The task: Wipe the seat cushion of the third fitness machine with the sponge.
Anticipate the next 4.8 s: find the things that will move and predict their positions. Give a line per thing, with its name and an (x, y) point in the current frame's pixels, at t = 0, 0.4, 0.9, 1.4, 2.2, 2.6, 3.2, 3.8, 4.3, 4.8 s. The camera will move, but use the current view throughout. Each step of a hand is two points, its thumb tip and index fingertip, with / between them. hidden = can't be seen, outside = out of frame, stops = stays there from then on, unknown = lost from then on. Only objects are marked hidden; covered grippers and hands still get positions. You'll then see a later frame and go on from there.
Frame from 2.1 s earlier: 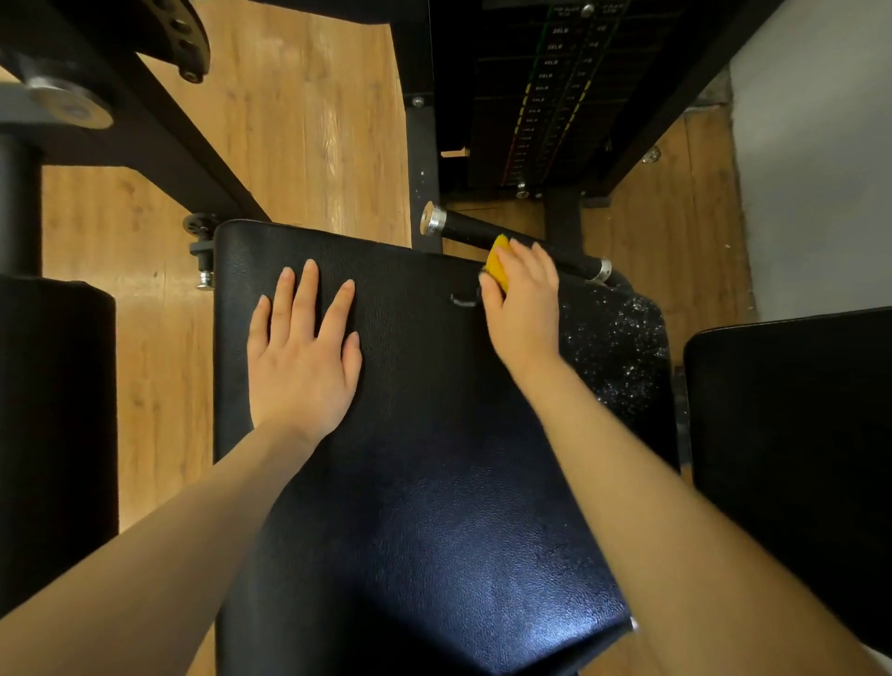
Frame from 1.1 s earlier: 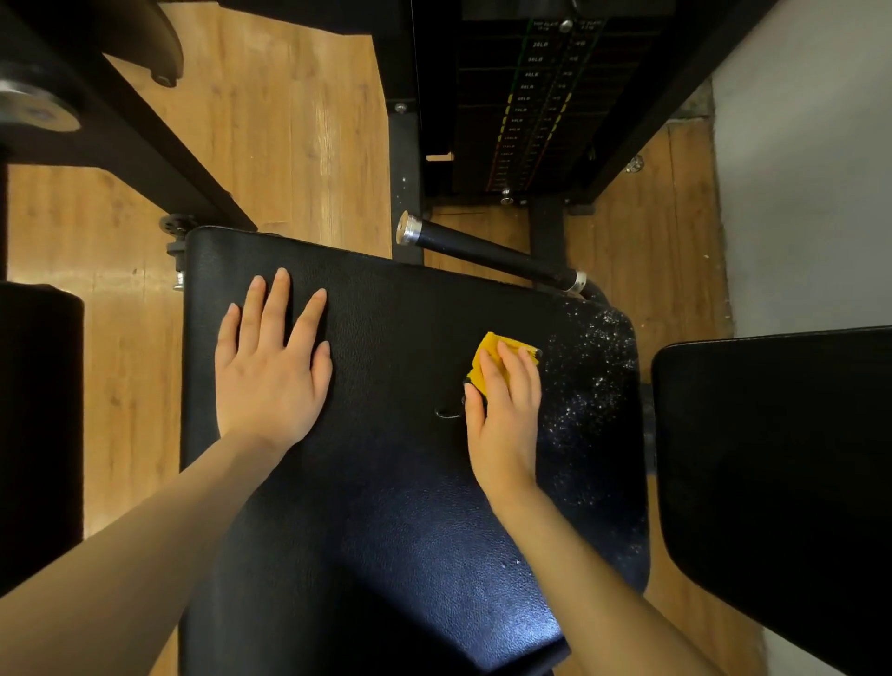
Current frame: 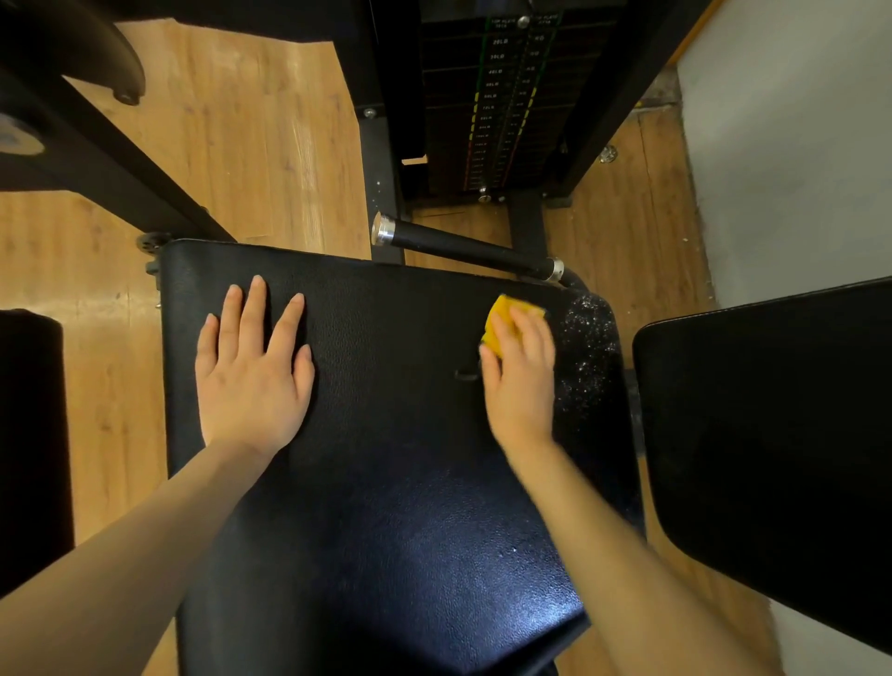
yellow sponge with black strap: (510, 322) (507, 302) (521, 341) (524, 467) (555, 391) (551, 442) (533, 374) (526, 308) (516, 303) (577, 335)
left hand: (301, 345)/(287, 295) (302, 342)/(287, 293) (300, 341)/(286, 294) (301, 349)/(296, 299) (431, 355)/(430, 308) stops
right hand: (487, 347)/(500, 316) (491, 317)/(505, 288) (502, 365)/(516, 328) (496, 483)/(506, 448) (532, 409)/(545, 377) (523, 462)/(535, 430) (506, 399)/(518, 360) (503, 330)/(515, 289) (490, 324)/(503, 285) (551, 349)/(576, 320)

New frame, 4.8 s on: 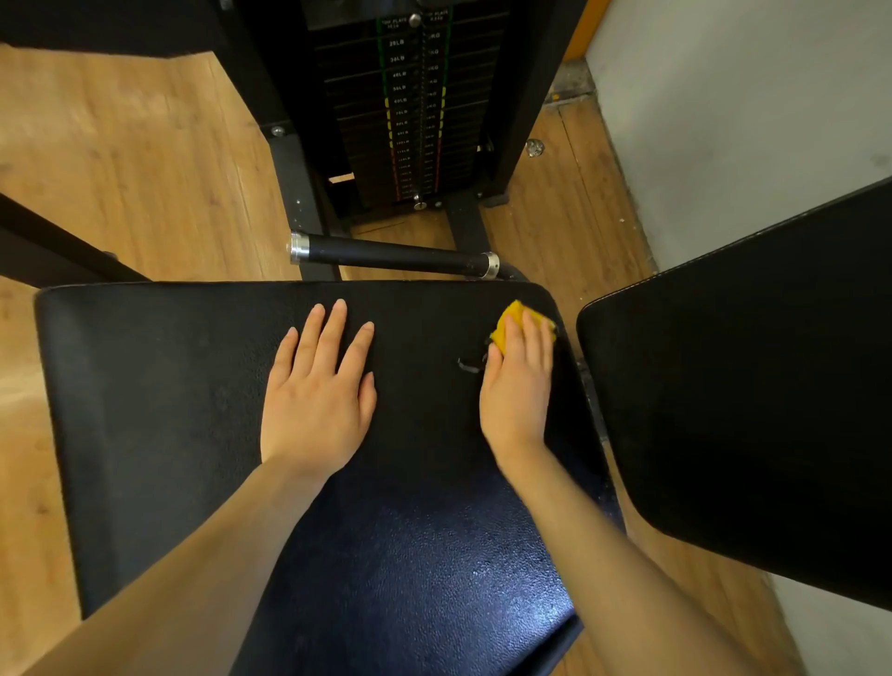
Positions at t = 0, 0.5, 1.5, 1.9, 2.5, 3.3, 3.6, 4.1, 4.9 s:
yellow sponge with black strap: (519, 326) (524, 307) (541, 313) (543, 340) (553, 381) (541, 389) (504, 435) (527, 443) (545, 487)
left hand: (365, 370)/(358, 322) (366, 372)/(359, 322) (366, 372)/(359, 321) (366, 371)/(359, 320) (366, 370)/(361, 321) (365, 369)/(360, 320) (365, 370)/(361, 320) (365, 371)/(360, 322) (385, 523)/(381, 469)
right hand: (494, 344)/(515, 312) (502, 323)/(523, 293) (526, 328)/(546, 300) (520, 354)/(542, 323) (538, 401)/(551, 359) (519, 407)/(536, 370) (486, 464)/(493, 420) (510, 470)/(518, 428) (517, 504)/(536, 464)

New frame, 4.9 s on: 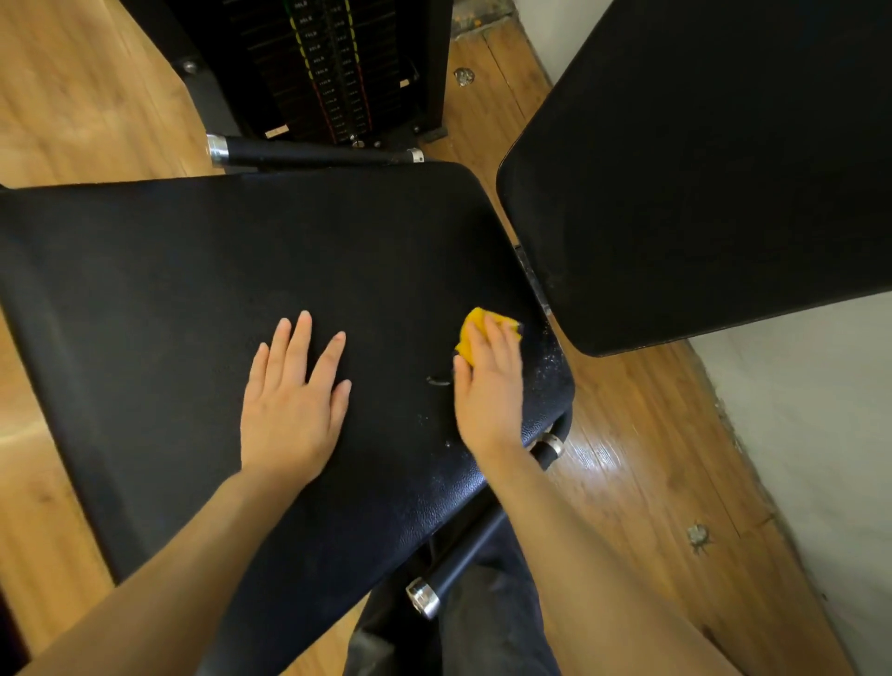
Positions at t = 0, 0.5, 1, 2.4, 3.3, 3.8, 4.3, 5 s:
yellow sponge with black strap: (485, 334) (508, 331) (520, 342) (544, 352) (480, 437) (459, 433) (409, 413) (477, 407)
right hand: (461, 353)/(475, 319) (485, 349)/(499, 314) (504, 364)/(517, 326) (533, 367)/(545, 334) (466, 476)/(462, 428) (452, 468)/(443, 424) (397, 455)/(388, 416) (462, 438)/(459, 403)

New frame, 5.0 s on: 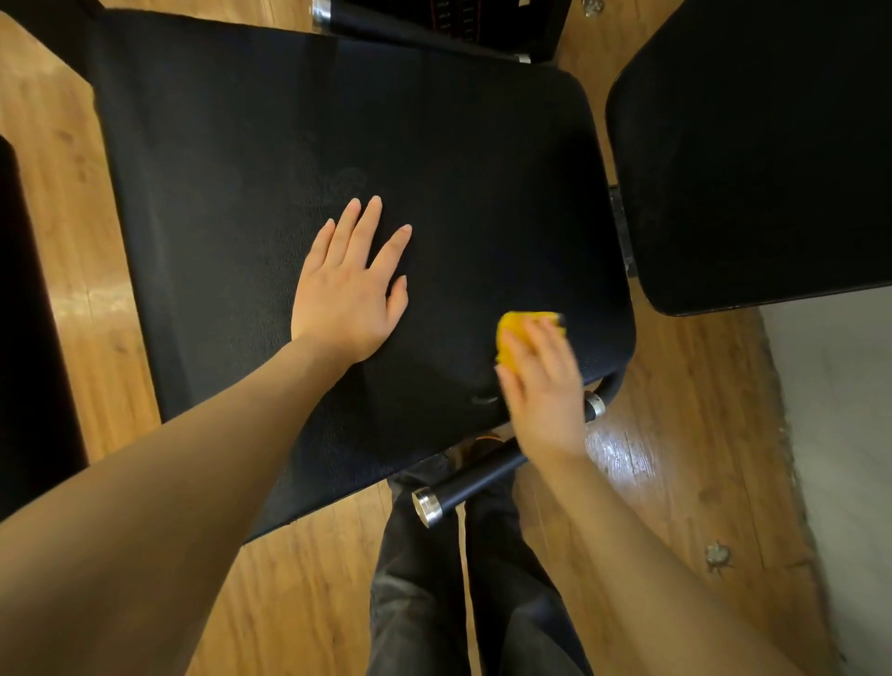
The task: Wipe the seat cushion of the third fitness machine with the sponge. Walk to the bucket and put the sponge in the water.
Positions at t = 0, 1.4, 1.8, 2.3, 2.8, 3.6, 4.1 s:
yellow sponge with black strap: (525, 337) (409, 504) outside outside outside outside outside
left hand: (399, 273)/(398, 223) (238, 464)/(221, 418) outside/(95, 667) outside outside outside outside
right hand: (502, 364)/(507, 329) (391, 524)/(398, 478) outside/(217, 643) outside outside outside outside

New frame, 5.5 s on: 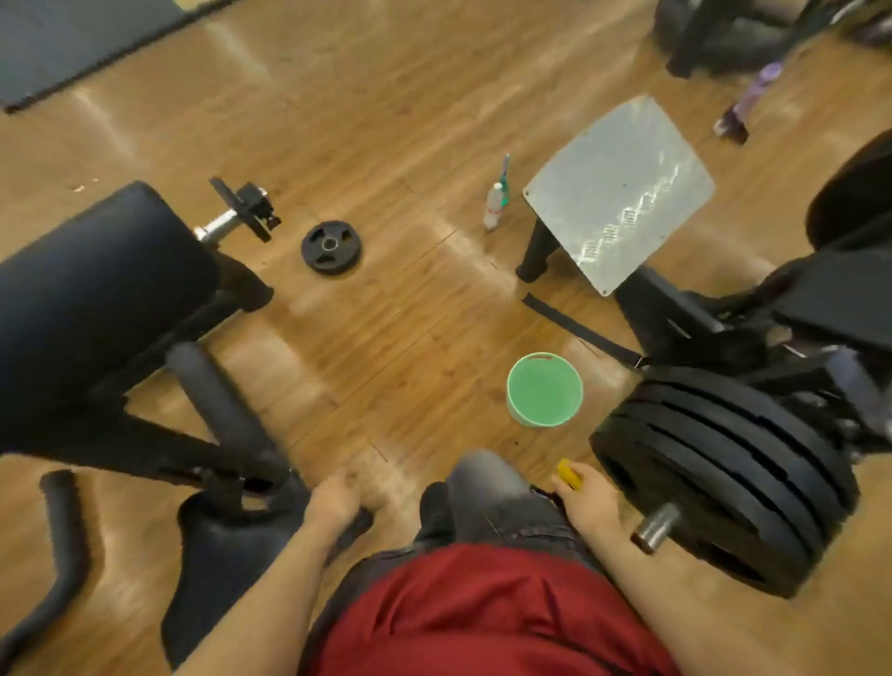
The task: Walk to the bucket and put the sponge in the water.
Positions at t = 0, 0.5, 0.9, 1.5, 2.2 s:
yellow sponge with black strap: (569, 474) (570, 333) (585, 309) (521, 279) (540, 364)
left hand: (352, 485)/(357, 483) (411, 292)/(411, 295) (489, 194)/(483, 202) (563, 189)/(561, 201) (564, 333)/(566, 344)
right hand: (552, 482)/(564, 473) (556, 327)/(567, 334) (573, 298)/(575, 310) (522, 267)/(523, 272) (538, 354)/(544, 366)

